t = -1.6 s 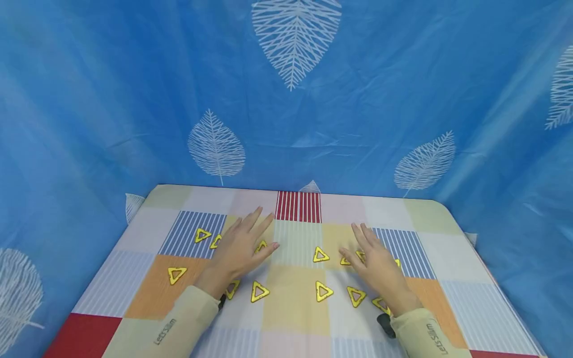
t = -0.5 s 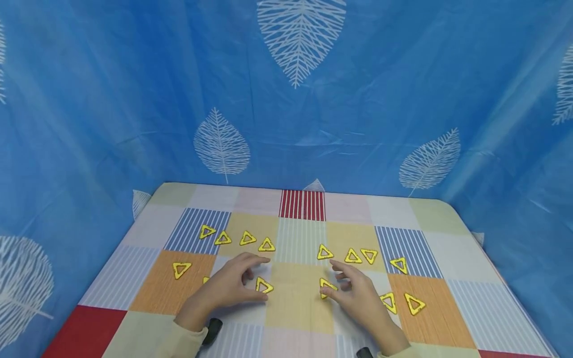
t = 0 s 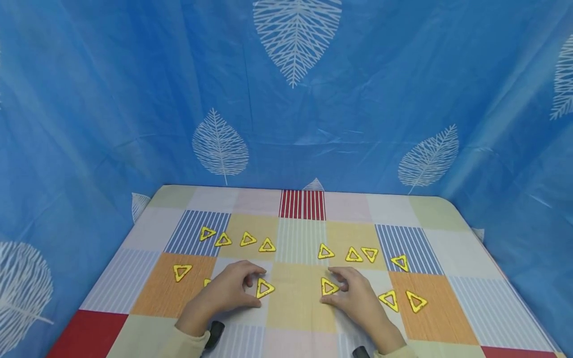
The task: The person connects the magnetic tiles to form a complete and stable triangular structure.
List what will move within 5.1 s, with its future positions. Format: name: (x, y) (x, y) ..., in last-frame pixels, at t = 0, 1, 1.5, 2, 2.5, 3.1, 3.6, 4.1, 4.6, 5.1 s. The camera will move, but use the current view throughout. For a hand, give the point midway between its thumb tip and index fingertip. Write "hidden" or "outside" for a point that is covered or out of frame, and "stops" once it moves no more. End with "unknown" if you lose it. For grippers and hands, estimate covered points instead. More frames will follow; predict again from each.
yellow triangular magnetic tile: (264, 288) (266, 290) (284, 288) (300, 299) stops
yellow triangular magnetic tile: (329, 287) (329, 287) (329, 287) (329, 287) (329, 287) (329, 287) (329, 287) (327, 286) (322, 289) (315, 293)
left hand: (265, 292) (266, 295) (284, 290) (301, 300) stops

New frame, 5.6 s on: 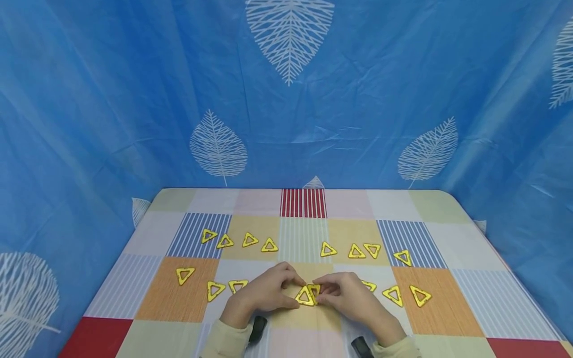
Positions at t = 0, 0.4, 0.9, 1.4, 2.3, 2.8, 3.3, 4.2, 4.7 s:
yellow triangular magnetic tile: (237, 286) (237, 286) (237, 286) (237, 286) (237, 286) (238, 289) (241, 285) (260, 278) (291, 285)
left hand: (304, 298) (304, 299) (302, 299) (261, 287) (238, 288) (238, 291) (242, 285) (265, 277) (294, 286)

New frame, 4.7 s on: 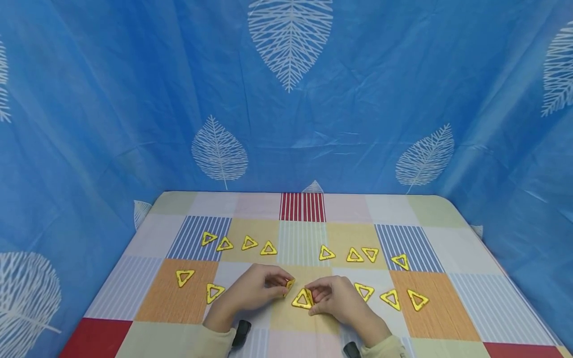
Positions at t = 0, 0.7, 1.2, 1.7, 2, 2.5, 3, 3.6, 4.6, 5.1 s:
yellow triangular magnetic tile: (289, 286) (299, 293) (299, 293) (297, 295) (299, 296) (300, 295) (299, 295) (297, 296) (302, 295) (304, 293)
left hand: (292, 288) (302, 292) (302, 294) (301, 298) (301, 300) (303, 301) (304, 302) (300, 295) (306, 297) (307, 295)
right hand: (307, 305) (308, 304) (308, 304) (309, 307) (309, 307) (309, 306) (307, 305) (308, 306) (334, 287) (364, 292)

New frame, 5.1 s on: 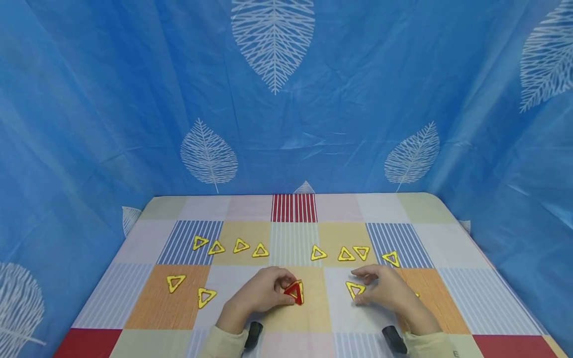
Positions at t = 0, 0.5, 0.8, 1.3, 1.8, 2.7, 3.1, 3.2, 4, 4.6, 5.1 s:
yellow triangular magnetic tile: (355, 290) (355, 290) (355, 291) (354, 290) (352, 288) (326, 289) (318, 290) (315, 291) (304, 291) stops
right hand: (355, 290) (358, 293) (358, 293) (355, 294) (355, 291) (329, 290) (320, 293) (318, 294) (305, 295) (301, 294) (300, 294)

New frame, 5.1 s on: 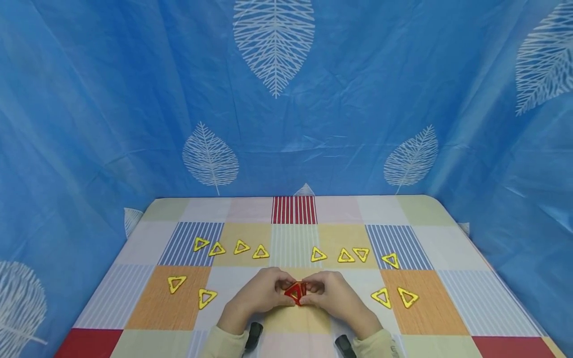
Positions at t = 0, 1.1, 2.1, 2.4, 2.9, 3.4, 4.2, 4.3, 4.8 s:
yellow triangular magnetic tile: (206, 298) (206, 298) (206, 298) (206, 298) (206, 298) (206, 298) (214, 289) (218, 288) (250, 294)
left hand: (300, 298) (291, 297) (220, 295) (209, 300) (204, 300) (203, 301) (213, 290) (219, 290) (250, 295)

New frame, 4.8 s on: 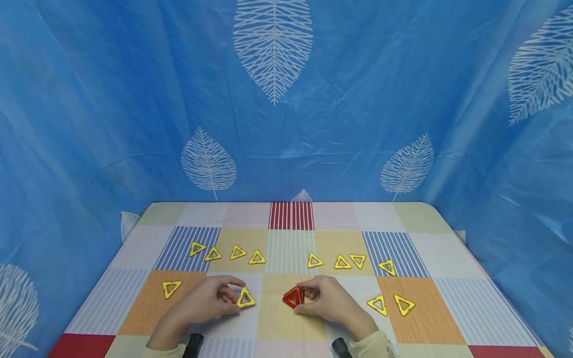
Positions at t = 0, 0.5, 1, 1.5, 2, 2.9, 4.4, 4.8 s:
yellow triangular magnetic tile: (245, 299) (263, 301) stops
left hand: (245, 300) (264, 302) (267, 303) stops
right hand: (296, 301) (296, 302) (297, 301) (301, 300) (308, 296) (341, 268) (347, 265) (339, 261)

